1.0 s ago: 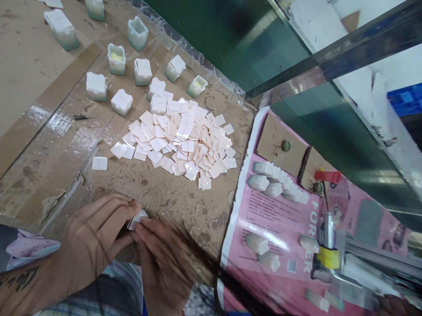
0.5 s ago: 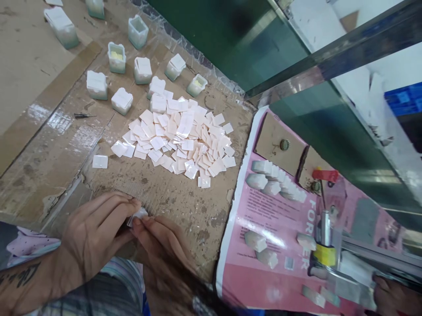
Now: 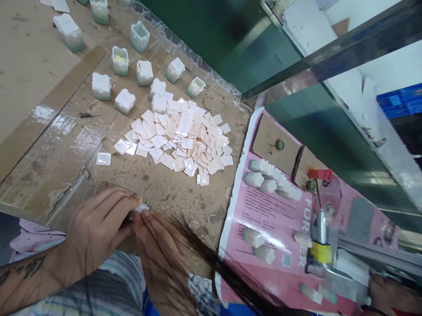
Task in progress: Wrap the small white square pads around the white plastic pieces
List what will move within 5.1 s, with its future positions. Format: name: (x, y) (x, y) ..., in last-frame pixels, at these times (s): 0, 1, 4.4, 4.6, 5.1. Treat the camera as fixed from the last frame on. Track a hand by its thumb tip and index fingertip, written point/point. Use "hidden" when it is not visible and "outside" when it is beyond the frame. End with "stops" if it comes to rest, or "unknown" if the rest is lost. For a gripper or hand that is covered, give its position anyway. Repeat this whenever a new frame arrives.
white square pad: (104, 159) (104, 159) (104, 159) (103, 157) (168, 201)
white plastic piece: hidden hidden outside outside (116, 218)
left hand: (137, 208)/(140, 204) (98, 234)/(132, 227) outside outside (110, 220)/(132, 199)
right hand: (142, 235)/(126, 215) (132, 249)/(134, 220) (142, 202)/(130, 182) (96, 175)/(84, 162) (170, 211)/(160, 199)

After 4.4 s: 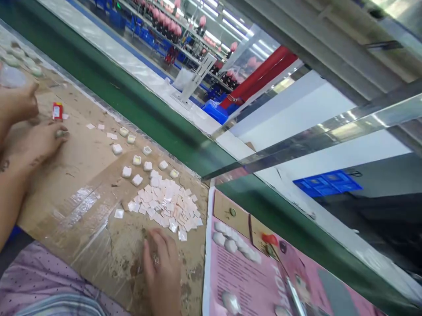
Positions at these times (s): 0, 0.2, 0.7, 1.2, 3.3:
white square pad: (119, 213) (120, 210) (162, 254) (157, 294) (138, 266)
white plastic piece: (61, 133) (76, 148) (134, 253) (140, 254) (140, 255)
left hand: (75, 128)/(68, 129) (88, 149)/(83, 145) (132, 252)/(142, 241) (144, 262)/(148, 240) (133, 253)/(141, 240)
right hand: (150, 242)/(146, 227) (123, 221)/(117, 213) (165, 255)/(158, 246) (158, 299)/(159, 284) (145, 291)/(148, 264)

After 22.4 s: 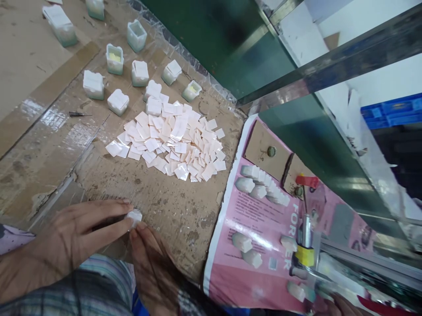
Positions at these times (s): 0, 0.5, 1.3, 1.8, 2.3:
left hand: (111, 233)/(132, 225) (99, 244)/(137, 232) (105, 247)/(127, 233) (97, 236)/(123, 233) (112, 224)/(119, 221)

